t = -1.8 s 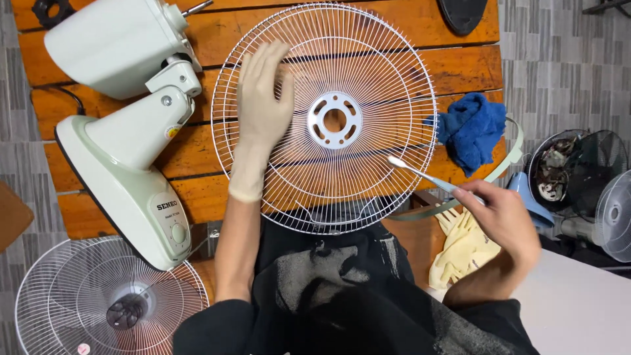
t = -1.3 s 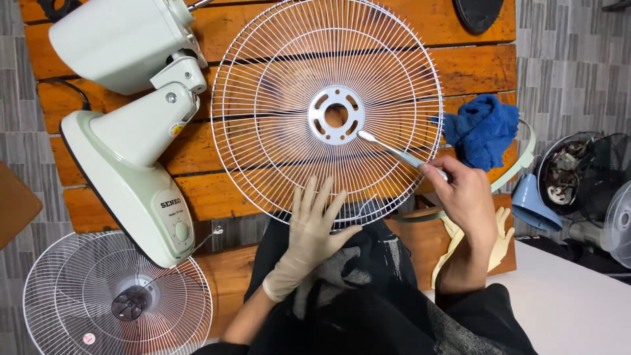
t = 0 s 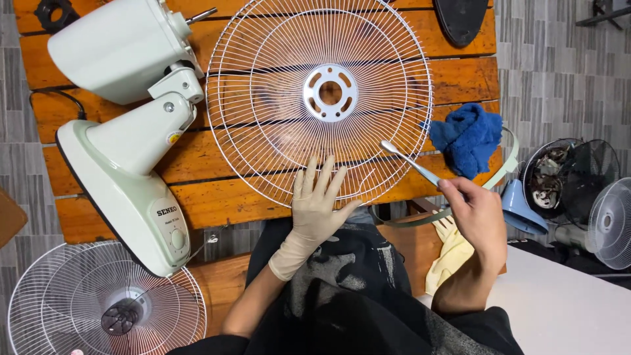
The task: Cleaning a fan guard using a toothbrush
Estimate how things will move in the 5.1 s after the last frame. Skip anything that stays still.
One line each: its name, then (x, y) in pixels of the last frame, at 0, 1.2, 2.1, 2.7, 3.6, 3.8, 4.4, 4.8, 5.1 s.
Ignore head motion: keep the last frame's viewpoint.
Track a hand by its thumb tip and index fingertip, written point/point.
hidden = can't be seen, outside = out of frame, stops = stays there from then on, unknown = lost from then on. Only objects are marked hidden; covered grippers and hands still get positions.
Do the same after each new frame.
blue and white toothbrush: (426, 173) (385, 151) (416, 171) (400, 129) (387, 126) (387, 119) (378, 114) (378, 155) (379, 148)
left hand: (364, 199)/(346, 166) (363, 199)/(347, 166) (364, 199)/(344, 170) (361, 197)/(345, 175) (360, 196)/(346, 176) stops
right hand: (441, 182)/(436, 185) (395, 169)/(404, 175) (428, 180)/(436, 191) (427, 115)/(436, 142) (408, 114)/(425, 134) (408, 109)/(424, 132) (393, 105)/(413, 136) (389, 145)/(411, 169) (391, 138)/(409, 166)

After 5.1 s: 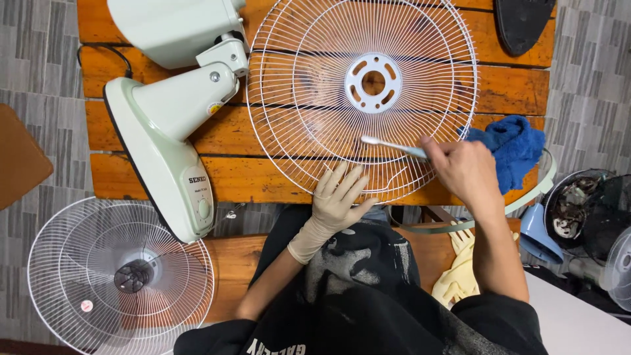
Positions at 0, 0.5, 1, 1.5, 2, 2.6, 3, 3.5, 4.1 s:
blue and white toothbrush: (409, 150) (405, 133) (399, 132) (371, 153) (368, 159) (351, 162) (342, 149) (341, 150) (323, 101)
left hand: (379, 196)/(370, 178) (375, 194)/(366, 180) (375, 193)/(366, 179) (365, 193)/(356, 181) (316, 155)/(290, 130) (317, 157)/(290, 131) (317, 156)/(288, 131) (321, 158)/(290, 133) (321, 159)/(292, 133)
right hand: (424, 142)/(437, 173) (410, 147)/(427, 138) (410, 154)/(409, 137) (389, 169)/(383, 155) (383, 177)/(379, 163) (369, 178)/(363, 166) (361, 166)/(355, 154) (361, 172)/(351, 158) (343, 119)/(334, 105)

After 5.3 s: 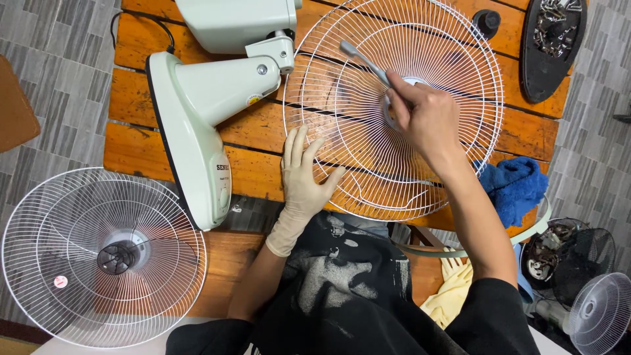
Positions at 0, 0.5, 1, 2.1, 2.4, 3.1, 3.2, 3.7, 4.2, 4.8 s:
blue and white toothbrush: (377, 71) (392, 57) (415, 52) (472, 65) (485, 79) (500, 116) (500, 123) (489, 156) (460, 189) (433, 209)
right hand: (392, 96)/(387, 79) (404, 76)/(404, 62) (424, 68)/(425, 58) (476, 90)/(482, 70) (488, 107)/(493, 86) (500, 145)/(507, 126) (498, 152)/(506, 133) (482, 182)/(492, 166) (452, 215)/(461, 200) (428, 235)/(435, 221)

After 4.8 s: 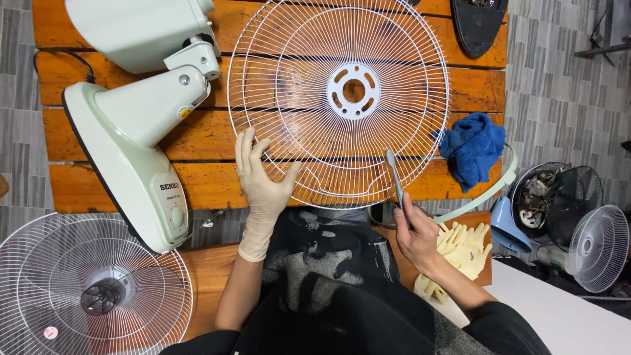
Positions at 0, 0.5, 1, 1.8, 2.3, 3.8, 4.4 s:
blue and white toothbrush: (397, 184) (369, 190) (330, 185) (302, 138) (292, 152) (320, 98) (296, 101)
left hand: (301, 161)/(270, 141) (300, 160)/(269, 141) (299, 161)/(269, 141) (296, 163)/(249, 134) (297, 163)/(247, 132) (295, 159)/(242, 130) (295, 158)/(243, 129)
right hand: (397, 210)/(401, 195) (376, 212)/(375, 198) (352, 208)/(344, 195) (324, 166)/(315, 149) (316, 167)/(310, 157) (339, 93)/(329, 84) (312, 98)/(306, 88)

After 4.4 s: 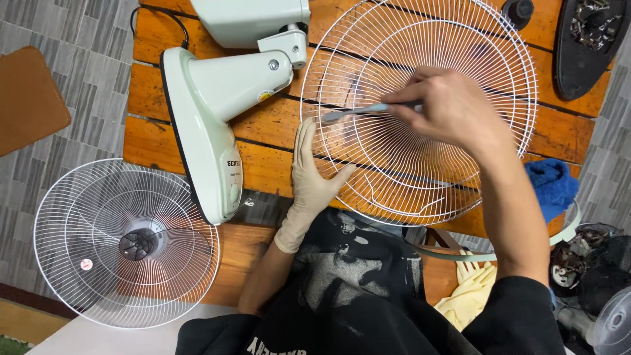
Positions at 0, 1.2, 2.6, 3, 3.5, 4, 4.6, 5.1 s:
blue and white toothbrush: (373, 108) (360, 98) (360, 91) (378, 88) (401, 93) (402, 92) (405, 90) (377, 86)
right hand: (391, 109)/(387, 98) (377, 100)/(373, 88) (384, 99)/(378, 88) (400, 96)/(395, 86) (421, 99)/(420, 85) (426, 101)/(419, 90) (428, 100)/(424, 86) (393, 96)/(388, 84)

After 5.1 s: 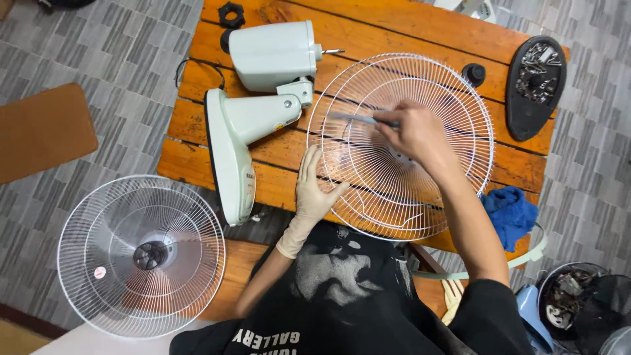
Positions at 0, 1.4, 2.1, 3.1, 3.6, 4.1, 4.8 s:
blue and white toothbrush: (367, 119) (380, 125) (370, 120) (386, 121) (369, 115) (360, 109) (363, 105)
right hand: (379, 127)/(376, 118) (392, 136)/(389, 126) (382, 129)/(379, 120) (397, 132)/(396, 122) (381, 126)/(377, 117) (372, 120)/(369, 113) (377, 117)/(375, 110)

